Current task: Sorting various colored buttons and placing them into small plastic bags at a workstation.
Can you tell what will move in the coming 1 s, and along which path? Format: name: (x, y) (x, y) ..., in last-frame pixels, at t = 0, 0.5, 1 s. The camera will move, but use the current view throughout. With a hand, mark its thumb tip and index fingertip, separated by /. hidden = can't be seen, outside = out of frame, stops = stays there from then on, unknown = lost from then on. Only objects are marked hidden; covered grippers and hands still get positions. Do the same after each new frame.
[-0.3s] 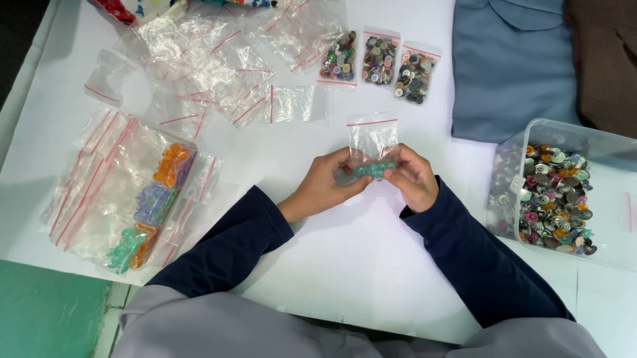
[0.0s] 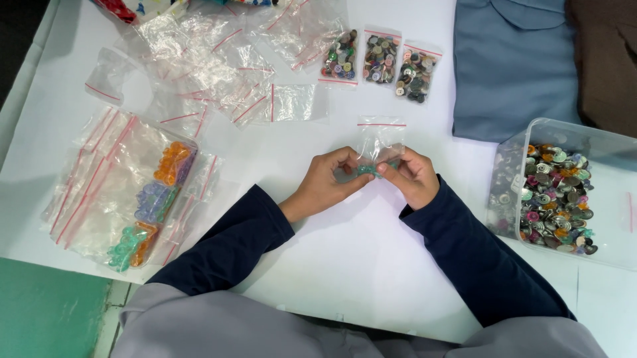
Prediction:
left hand: (370, 177)/(358, 172) (369, 175)/(364, 163) (368, 177)/(366, 160)

